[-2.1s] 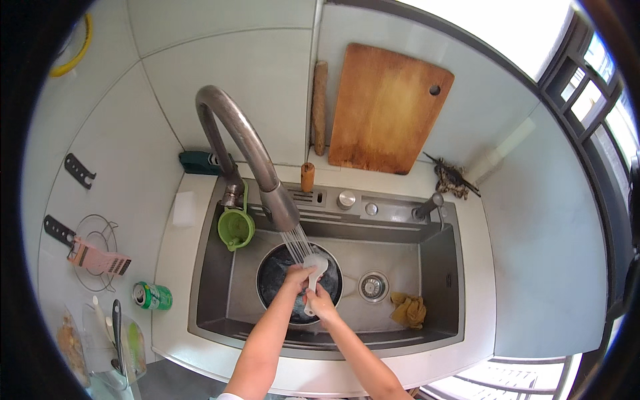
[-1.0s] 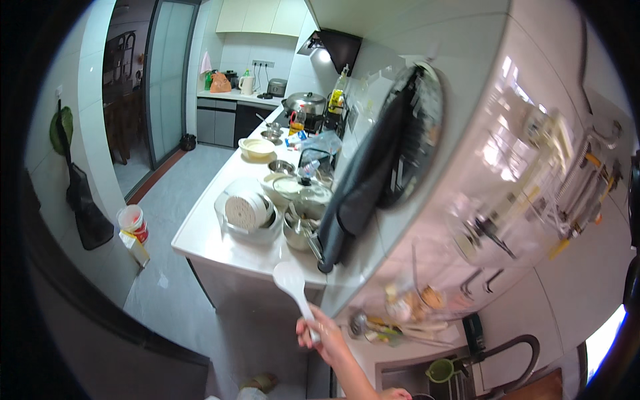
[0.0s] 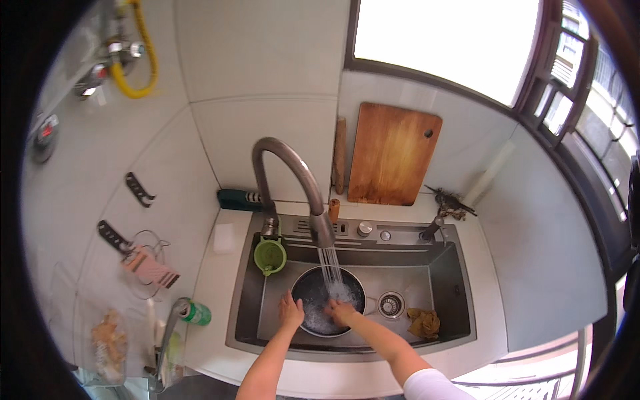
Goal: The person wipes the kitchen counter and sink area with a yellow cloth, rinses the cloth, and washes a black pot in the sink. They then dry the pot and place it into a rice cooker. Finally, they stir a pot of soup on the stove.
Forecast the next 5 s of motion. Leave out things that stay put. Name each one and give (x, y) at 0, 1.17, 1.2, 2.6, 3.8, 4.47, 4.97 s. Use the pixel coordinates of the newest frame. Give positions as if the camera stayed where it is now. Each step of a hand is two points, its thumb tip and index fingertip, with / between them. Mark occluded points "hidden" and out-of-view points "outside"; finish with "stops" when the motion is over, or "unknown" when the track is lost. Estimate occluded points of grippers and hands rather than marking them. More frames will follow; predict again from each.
black rice cooker pot: (328, 301) (331, 301) (331, 300) (334, 303) (337, 304) (341, 306) (339, 297)
gray-blue dishcloth: hidden (363, 308) (361, 307) (360, 309) (329, 326) (327, 327) (320, 321)
left hand: (300, 301)/(287, 288) (294, 299)/(290, 287) (295, 299)/(290, 286) (306, 286)/(302, 281) (310, 290)/(305, 286) (312, 288)/(310, 285) (301, 288)/(300, 289)
right hand: (334, 316)/(329, 313) (360, 299)/(366, 297) (360, 301)/(366, 301) (343, 314)/(349, 313) (330, 325)/(325, 323) (326, 325)/(326, 321) (307, 295)/(303, 295)

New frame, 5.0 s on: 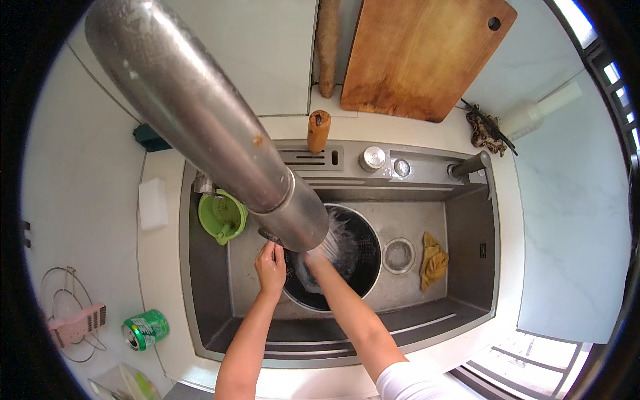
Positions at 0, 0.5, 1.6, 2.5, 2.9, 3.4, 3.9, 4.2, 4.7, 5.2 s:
black rice cooker pot: (331, 258) (323, 269) (331, 273) (335, 285) (337, 281) (322, 279) (323, 278) stops
gray-blue dishcloth: (308, 272) (332, 247) (314, 280) (316, 285) (317, 287) (307, 282) (299, 276) (300, 259) (301, 243) (294, 293)
left hand: (277, 245)/(276, 246) (276, 246)/(277, 244) (294, 239)/(293, 230) (311, 245)/(310, 241) (306, 246)/(306, 237) (279, 249)/(277, 242) stops
right hand: (288, 240)/(283, 238) (306, 232)/(302, 229) (313, 286)/(310, 278) (343, 282)/(339, 279) (324, 286)/(320, 284) (314, 277)/(311, 268) (304, 277)/(302, 267) (299, 277)/(294, 263) (279, 256)/(279, 253) (295, 287)/(294, 281)

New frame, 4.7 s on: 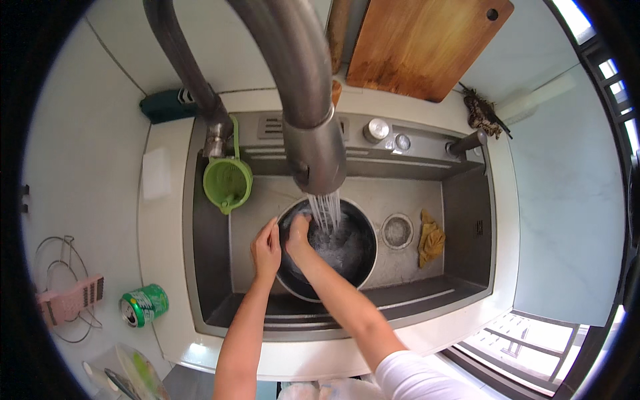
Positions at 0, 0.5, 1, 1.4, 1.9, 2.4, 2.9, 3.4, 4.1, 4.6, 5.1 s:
black rice cooker pot: (325, 249) (328, 248) (325, 241) (328, 245) (324, 245) (365, 221) (397, 230) (434, 250) (421, 245) (520, 279) (516, 283)
gray-blue dishcloth: (302, 217) (296, 267) (295, 217) (298, 226) (386, 183) (408, 200) stops
left hand: (276, 226)/(275, 217) (277, 224)/(277, 216) (277, 227)/(275, 217) (278, 228)/(276, 217) (278, 233)/(272, 215) (335, 229)/(331, 220) (347, 226)/(331, 207) (377, 240)/(376, 211) (399, 237)/(395, 225) (508, 242)/(514, 228) (519, 250)/(523, 237)
right hand: (279, 231)/(279, 229) (295, 262)/(294, 257) (291, 227)/(295, 222) (298, 237)/(297, 220) (370, 229)/(373, 209) (336, 253)/(338, 211) (446, 244)/(453, 205) (477, 265)/(484, 236) (424, 293)/(442, 251) (530, 303)/(542, 287) (519, 310)/(532, 296)

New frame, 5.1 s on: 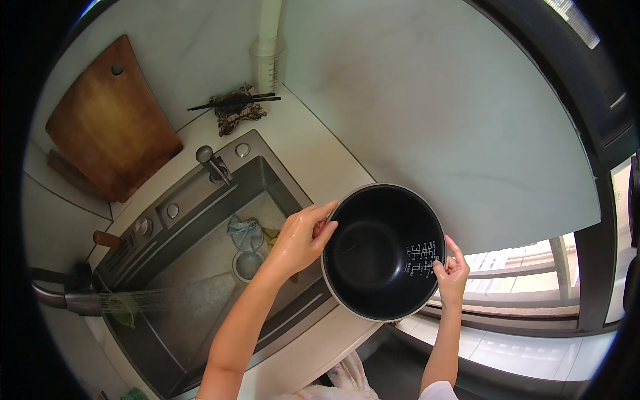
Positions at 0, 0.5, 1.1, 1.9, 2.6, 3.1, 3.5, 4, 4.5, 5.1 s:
yellow cloth: (271, 238) (289, 253) (168, 288) (198, 304) (167, 307) (174, 304) (185, 298) (178, 293) (200, 312) (184, 323)
left hand: (336, 224)/(337, 203) (283, 254)/(286, 242) (167, 294)/(170, 293) (184, 291)/(194, 282) (143, 317)/(134, 298) (157, 315)/(157, 308) (170, 293)/(170, 289) (109, 304)/(107, 283) (203, 327)/(189, 303) (168, 312)/(174, 313)
right hand: (436, 265)/(447, 236) (435, 301)/(427, 309) (169, 273)/(177, 266) (178, 294)/(180, 286) (193, 275)/(196, 274) (180, 291)/(181, 284) (175, 280)/(179, 284) (173, 283)/(172, 275) (207, 284)/(208, 290) (182, 299)/(184, 302)

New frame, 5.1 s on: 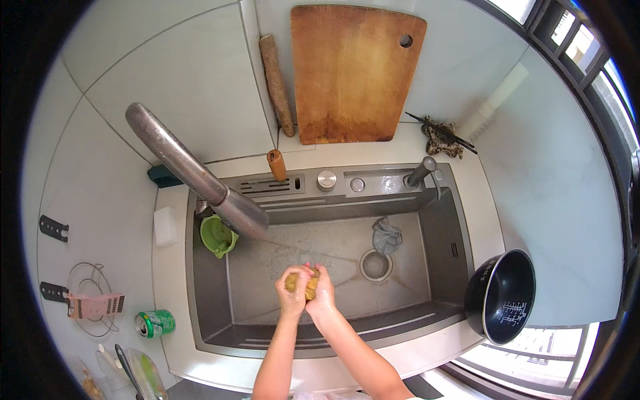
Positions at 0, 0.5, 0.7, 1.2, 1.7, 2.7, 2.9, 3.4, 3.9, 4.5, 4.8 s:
yellow cloth: (304, 285) (305, 299) (305, 305) (317, 282) (382, 325) (382, 338) (302, 331) (378, 352) (187, 350) (188, 366) (166, 288)
green soda can: (155, 323) (155, 323) (155, 323) (155, 323) (155, 323) (155, 323) (155, 323) (155, 323) (155, 323) (154, 315) (140, 319)
left hand: (298, 268)/(301, 272) (328, 266)/(313, 276) (335, 291)/(315, 297) (321, 263)/(326, 255) (356, 326)/(352, 317) (270, 382)/(273, 378) (250, 370)/(253, 366) (246, 359)/(250, 355) (193, 357)/(189, 347) (175, 299)/(152, 306) (178, 306)/(151, 298)
right hand: (313, 263)/(308, 265) (286, 311)/(284, 306) (280, 331)/(282, 325) (323, 286)/(325, 277) (414, 304)/(420, 300) (358, 352)/(377, 329) (309, 338)/(313, 321) (375, 367)/(369, 351) (212, 380)/(196, 359) (181, 358)/(168, 337) (174, 305)/(162, 286)

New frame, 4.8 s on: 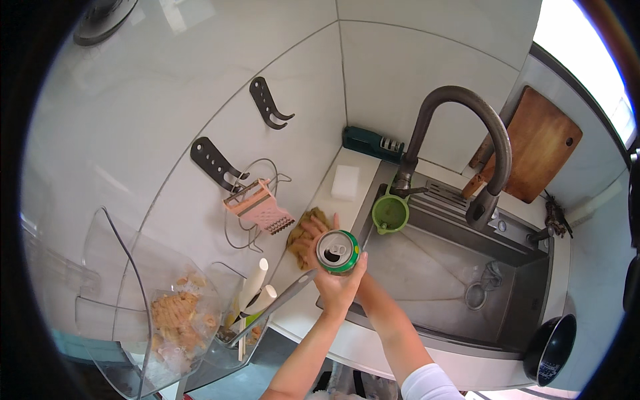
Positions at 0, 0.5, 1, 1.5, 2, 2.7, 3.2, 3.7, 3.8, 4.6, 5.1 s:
black rice cooker pot: (551, 349) (551, 349) (551, 349) (551, 349) (551, 349) (553, 346) (516, 316) (473, 320) (472, 322) (417, 343) (446, 346)
yellow cloth: (307, 236) (350, 200) (291, 293) (487, 345) (460, 350) (504, 387) (550, 287) (542, 259) (541, 293) (528, 340) (515, 369)
green soda can: (338, 252) (319, 278) (354, 312) (299, 276) (275, 259) (291, 274) stops
white sponge block: (346, 182) (347, 162) stops
left hand: (365, 256)/(327, 238) (344, 281)/(307, 261) (383, 321)/(352, 286) (318, 274)/(288, 260) (287, 252)/(261, 246) (532, 347)/(530, 328) (464, 353)/(462, 336) (428, 365)/(419, 355) (428, 364)/(419, 355) (340, 374)/(336, 358) (381, 376)/(376, 363)
right hand: (305, 255)/(304, 232) (333, 211)/(342, 191) (274, 318)/(270, 297) (471, 346)/(478, 335) (442, 359)/(454, 345) (497, 388)/(512, 379) (545, 278)/(554, 271) (535, 276)/(534, 265) (534, 310)/(533, 300) (360, 350)/(361, 337) (500, 374)/(515, 362)

